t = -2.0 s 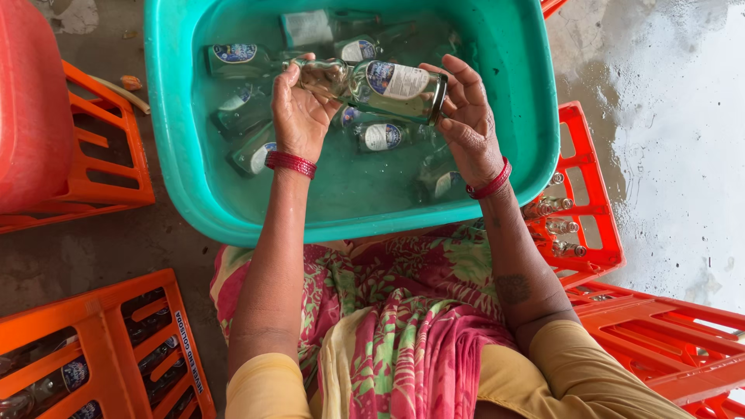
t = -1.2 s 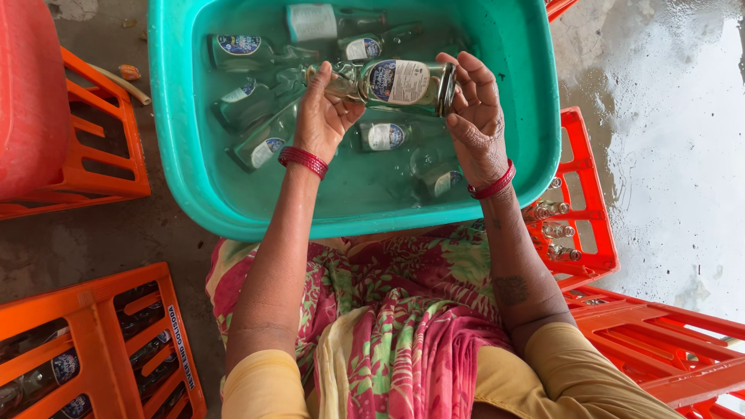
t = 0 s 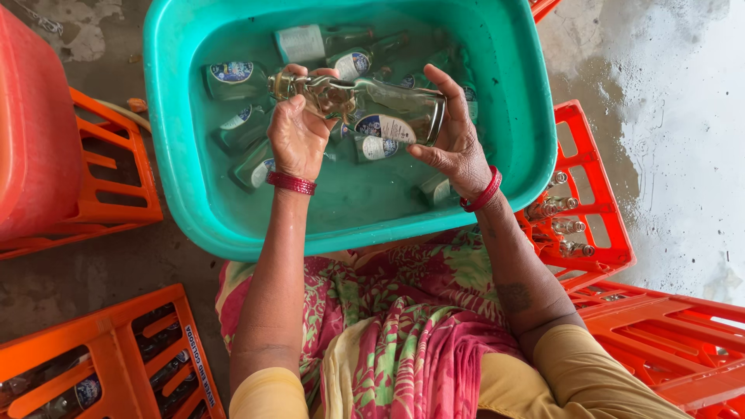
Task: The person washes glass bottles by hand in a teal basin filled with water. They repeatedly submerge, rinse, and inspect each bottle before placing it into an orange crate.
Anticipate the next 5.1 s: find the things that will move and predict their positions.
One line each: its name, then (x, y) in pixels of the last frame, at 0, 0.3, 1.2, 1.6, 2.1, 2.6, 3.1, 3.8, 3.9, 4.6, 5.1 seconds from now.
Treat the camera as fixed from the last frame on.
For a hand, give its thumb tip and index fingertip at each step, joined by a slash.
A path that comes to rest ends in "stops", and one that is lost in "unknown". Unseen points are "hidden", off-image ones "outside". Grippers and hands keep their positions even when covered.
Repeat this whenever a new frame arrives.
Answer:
clear glass soda bottle with blue and white label: (363, 105) (365, 102) (370, 99) (349, 98) (346, 101) (339, 112) (357, 171) (365, 178) stops
left hand: (297, 99)/(302, 68) (302, 97)/(305, 65) (368, 123)/(347, 59) (300, 84)/(305, 26) (317, 88)/(308, 34) (307, 98)/(298, 61) (314, 182)/(320, 158) (309, 177)/(324, 149) (309, 180)/(322, 150) stops
right hand: (408, 154)/(432, 66) (411, 156)/(437, 66) (425, 116)/(406, 66) (408, 109)/(360, 131) (407, 111)/(359, 143) (397, 119)/(363, 136) (399, 192)/(397, 156) (408, 196)/(398, 167) (407, 195)/(396, 168) stops

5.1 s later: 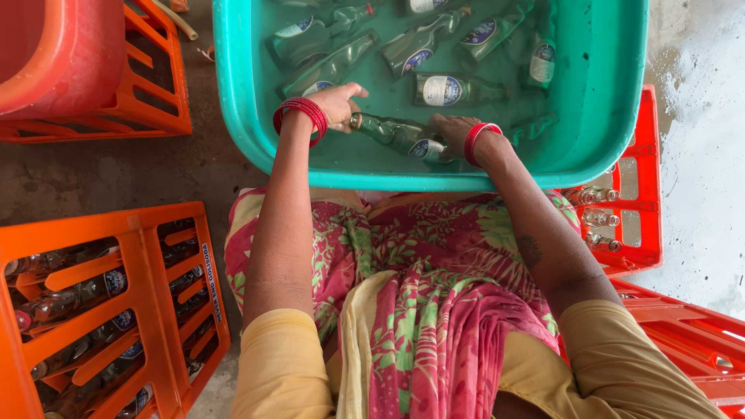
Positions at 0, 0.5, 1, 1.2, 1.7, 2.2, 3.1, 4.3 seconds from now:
clear glass soda bottle with blue and white label: (402, 135) (402, 136) (401, 134) (401, 129) (384, 136) (421, 23) (457, 27) (418, 21)
left hand: (346, 124)/(364, 96) (347, 123)/(364, 96) (348, 99)/(359, 78) (356, 104)/(358, 71) (350, 127)/(349, 115) (371, 10)/outside (395, 19)/outside (370, 3)/outside
right hand: (442, 158)/(435, 131) (444, 158)/(437, 130) (443, 159)/(437, 132) (439, 161)/(433, 133) (422, 162)/(417, 143) (487, 36)/(484, 12) (526, 9)/(499, 9) (503, 23)/(483, 23)

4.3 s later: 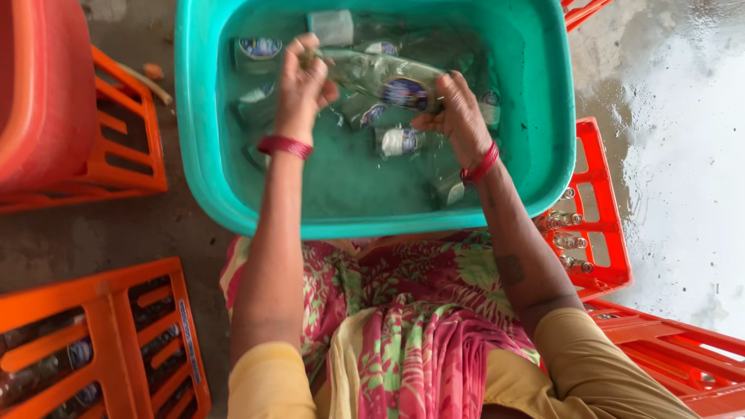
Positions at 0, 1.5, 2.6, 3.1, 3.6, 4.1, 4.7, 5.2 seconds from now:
clear glass soda bottle with blue and white label: (375, 77) (450, 54) (389, 75) (416, 64) (426, 65) (435, 65) (434, 64) (425, 57)
left hand: (329, 65)/(322, 45) (372, 81)/(382, 79) (339, 64)/(323, 35) (371, 72)/(350, 19) (365, 69)/(356, 36) (370, 73)/(362, 39) (367, 73)/(361, 42) (364, 65)/(350, 23)
right hand: (449, 76)/(434, 75) (529, 71)/(525, 33) (441, 110)/(450, 49) (470, 98)/(474, 41) (481, 97)/(496, 30) (489, 101)/(509, 33) (488, 102)/(517, 29) (480, 92)/(499, 28)

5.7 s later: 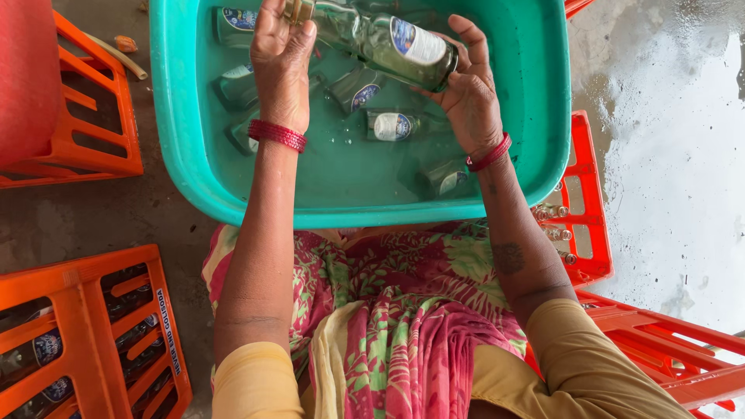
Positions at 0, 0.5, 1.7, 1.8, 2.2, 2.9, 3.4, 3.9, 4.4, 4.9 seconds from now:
clear glass soda bottle with blue and white label: (378, 41) (396, 37) (420, 33) (430, 40) (391, 50) (425, 42) (430, 42) (429, 45) (409, 67) (346, 85)
left hand: (311, 26)/outside (324, 29)/(310, 1) (360, 37)/outside (378, 39)/(373, 4) (330, 24)/(326, 15) (338, 32)/(341, 22) (342, 35)/(346, 23) (341, 38)/(348, 26) (342, 44)/(338, 33) (325, 26)/(339, 24)
right hand: (455, 77)/(458, 17) (465, 77)/(488, 11) (490, 69)/(508, 9) (489, 52)/(475, 27) (455, 66)/(448, 40) (495, 45)/(492, 14) (498, 54)/(507, 6) (488, 63)/(506, 14) (428, 108)/(459, 39) (381, 153)/(379, 103)

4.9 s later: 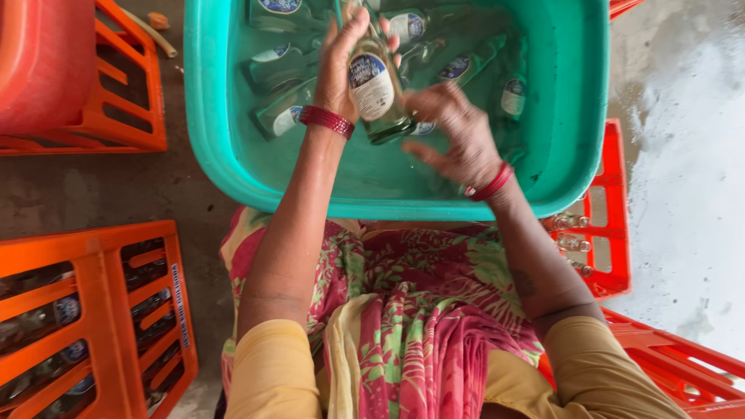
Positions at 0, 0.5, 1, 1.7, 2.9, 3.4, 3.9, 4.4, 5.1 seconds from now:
clear glass soda bottle with blue and white label: (372, 76) (353, 77) (343, 50) (375, 51) (365, 39) (357, 40) (360, 66) (369, 135) (380, 156)
left hand: (356, 13)/(371, 12) (315, 11)/outside (306, 1)/outside (317, 4)/(344, 12) outside outside/(312, 10) (326, 11)/(333, 29) (340, 114)/(335, 106) (344, 128)/(343, 134)
right hand: (403, 147)/(406, 96) (408, 127)/(366, 110) (376, 128)/(402, 69) (410, 110)/(449, 56) (428, 97)/(446, 53) (436, 89)/(434, 54) (392, 126)/(395, 84) (400, 177)/(400, 131) (424, 182)/(417, 150)

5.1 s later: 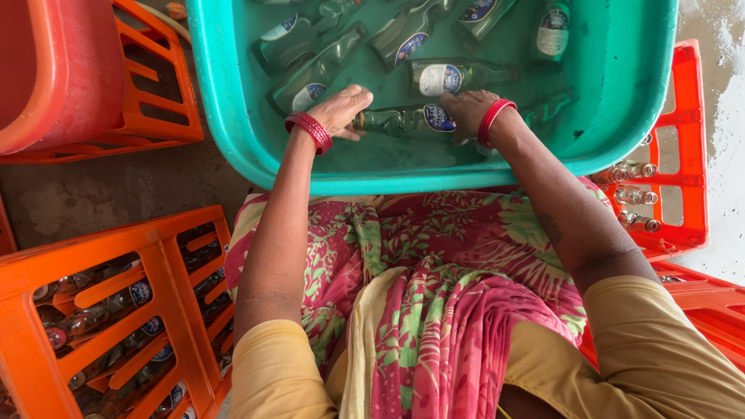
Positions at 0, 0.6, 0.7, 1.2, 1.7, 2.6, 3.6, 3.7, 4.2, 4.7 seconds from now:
clear glass soda bottle with blue and white label: (410, 120) (409, 119) (409, 119) (410, 119) (410, 118) (409, 114) (394, 9) (406, 2) outside outside
left hand: (369, 94)/(369, 101) (370, 94)/(365, 86) (371, 93)/(366, 85) (371, 96)/(365, 85) (371, 96)/(365, 84) (363, 98)/(362, 82) outside outside outside (403, 3)/outside
right hand: (458, 143)/(449, 109) (459, 144)/(450, 111) (459, 144)/(450, 111) (459, 144)/(450, 110) (459, 144)/(450, 111) (450, 140)/(442, 104) (463, 30)/outside (477, 17)/outside outside outside

